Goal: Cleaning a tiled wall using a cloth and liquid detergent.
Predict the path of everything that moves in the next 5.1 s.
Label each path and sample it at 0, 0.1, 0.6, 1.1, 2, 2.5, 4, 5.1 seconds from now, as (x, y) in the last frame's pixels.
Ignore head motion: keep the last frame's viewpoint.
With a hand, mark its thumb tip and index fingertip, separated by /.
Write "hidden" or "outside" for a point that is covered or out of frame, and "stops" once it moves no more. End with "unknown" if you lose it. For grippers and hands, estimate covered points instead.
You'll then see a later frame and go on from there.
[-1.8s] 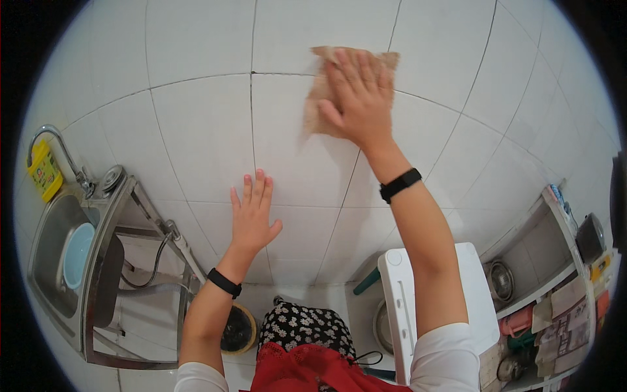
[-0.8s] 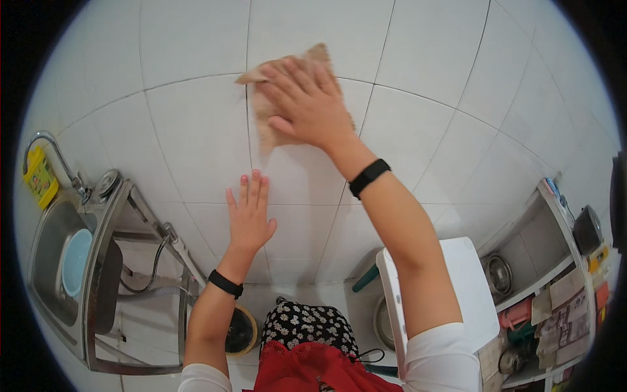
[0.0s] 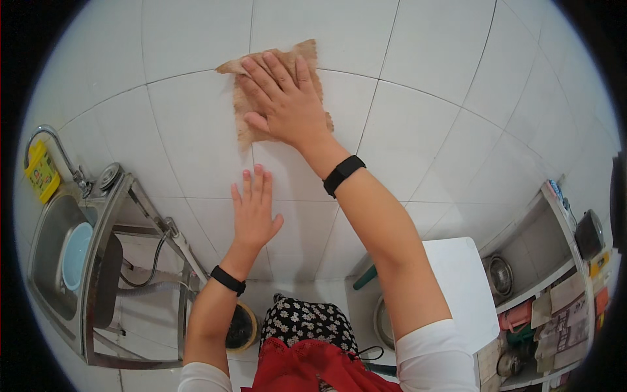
tan cleaning cloth: (278, 93) (280, 100) (419, 116) (307, 189) (304, 192) (366, 109) (262, 151) (266, 167)
left hand: (277, 217)/(267, 172) (275, 217)/(265, 172) (273, 212)/(267, 168) (265, 211)/(246, 177) (261, 220)/(242, 188) (270, 227)/(257, 188) unknown
right hand: (247, 112)/(243, 78) (253, 122)/(244, 89) (393, 99)/(434, 89) (290, 199)/(280, 180) (290, 211)/(272, 195) (331, 111)/(343, 82) (244, 168)/(233, 147) (252, 180)/(239, 165)

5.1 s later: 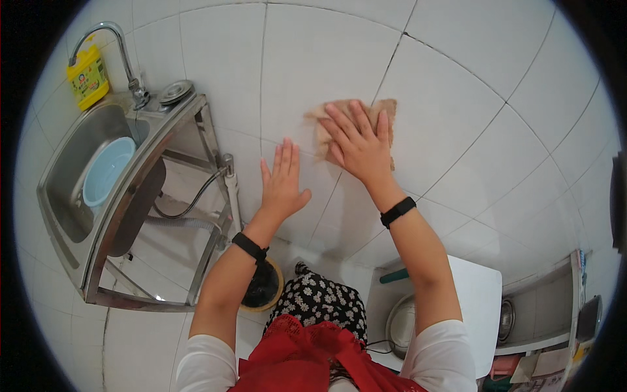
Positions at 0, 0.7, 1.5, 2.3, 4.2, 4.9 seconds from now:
tan cleaning cloth: (355, 131) (361, 148) (351, 141) (377, 172) (499, 184) (386, 206)
right hand: (335, 139)/(328, 119) (341, 153)/(334, 134) (332, 146)/(329, 128) (362, 178)/(364, 160) (494, 173)/(516, 166) (385, 197)/(408, 205)

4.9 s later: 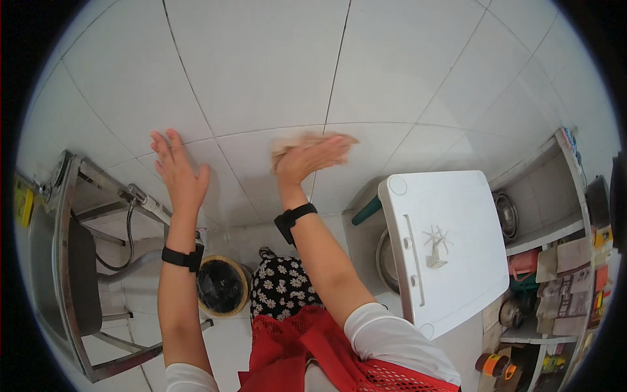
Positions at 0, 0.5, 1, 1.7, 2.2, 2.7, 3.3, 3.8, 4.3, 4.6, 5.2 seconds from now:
tan cleaning cloth: (310, 149) (385, 125) (331, 163) (312, 162) (257, 129) (216, 89) (254, 158) (227, 143) (298, 120) (304, 163) (261, 155)
left hand: (200, 163)/(169, 130) (212, 154)/(181, 124) (222, 148)/(198, 118) (258, 144)/(242, 120) (242, 162)/(224, 156) (221, 172)/(213, 167) (207, 175)/(201, 171) (217, 173)/(210, 166) (236, 165)/(226, 146) (244, 163)/(231, 145) (225, 149)/(216, 147)
right hand: (303, 139)/(337, 136) (373, 116)/(406, 108) (339, 151)/(355, 163) (305, 170)/(294, 159) (254, 141)/(243, 128) (206, 104)/(198, 86) (260, 160)/(245, 157) (230, 154)/(214, 145) (281, 131)/(287, 113) (311, 151)/(331, 156) (254, 161)/(253, 148)

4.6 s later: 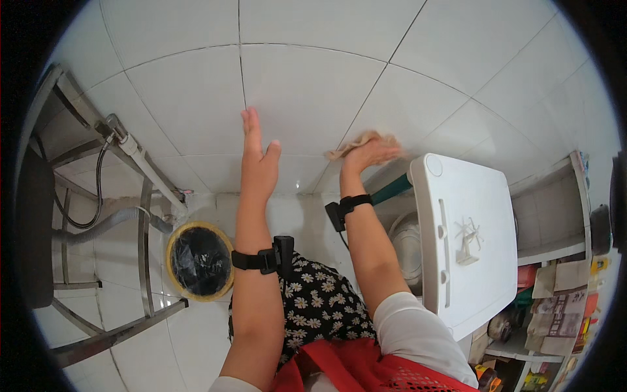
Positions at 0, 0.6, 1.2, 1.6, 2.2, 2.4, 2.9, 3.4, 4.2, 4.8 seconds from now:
tan cleaning cloth: (364, 147) (300, 128) (295, 149) (347, 51) (344, 81) outside outside outside (143, 35) hidden
left hand: (273, 143)/(251, 108) (238, 118)/(222, 112) (248, 116)/(224, 110) (244, 125)/(228, 118) (254, 138)/(227, 118) (246, 88)/(213, 65) (183, 52)/(157, 41) (110, 80)/(109, 80) (81, 151)/(92, 138) (108, 85)/(105, 86)
right hand: (380, 131)/(404, 142) (286, 136)/(289, 115) (288, 153)/(274, 142) (297, 67)/(315, 29) (328, 95)/(319, 66) outside unknown

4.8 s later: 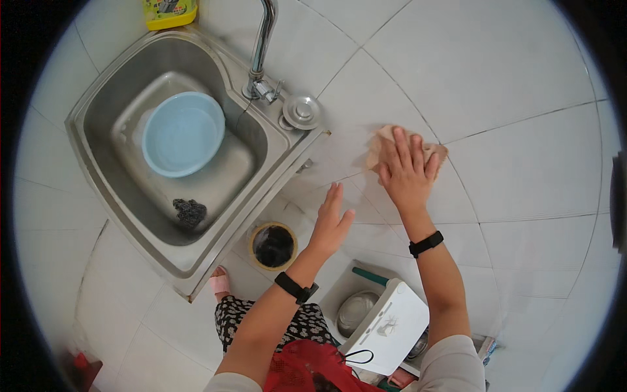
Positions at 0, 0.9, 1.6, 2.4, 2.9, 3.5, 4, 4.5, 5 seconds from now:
tan cleaning cloth: (404, 153) (435, 151) (428, 140) (582, 178) (593, 171) (610, 151) hidden hidden (574, 162)
left hand: (352, 211)/(339, 185) (361, 208)/(347, 180) (389, 198)/(387, 159) (557, 174)/(577, 151) (564, 184)/(586, 160) unknown
right hand: (385, 159)/(387, 139) (411, 153)/(421, 131) (411, 143)/(407, 121) (567, 183)/(587, 165) (589, 186)/(605, 179) unknown

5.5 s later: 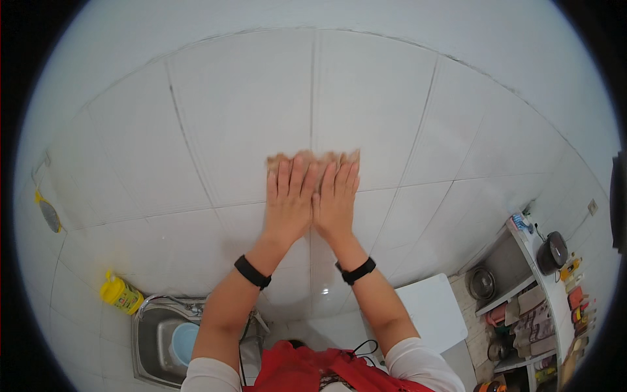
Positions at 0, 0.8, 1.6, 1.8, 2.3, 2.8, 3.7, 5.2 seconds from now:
tan cleaning cloth: (313, 169) (387, 187) (372, 70) (341, 53) (360, 39) (333, 47) (263, 167) (124, 73)
left hand: (314, 193)/(312, 163) (373, 208)/(388, 185) (360, 107)/(375, 71) (333, 90)/(346, 53) (345, 81)/(358, 35) (317, 94)/(323, 41) (255, 199)/(258, 167) (157, 106)/(123, 74)
right hand: (313, 191)/(330, 163) (374, 207)/(397, 188) (361, 106)/(386, 70) (334, 92)/(357, 51) (353, 80)/(371, 31) (332, 94)/(344, 39) (259, 201)/(271, 163) (141, 102)/(116, 65)

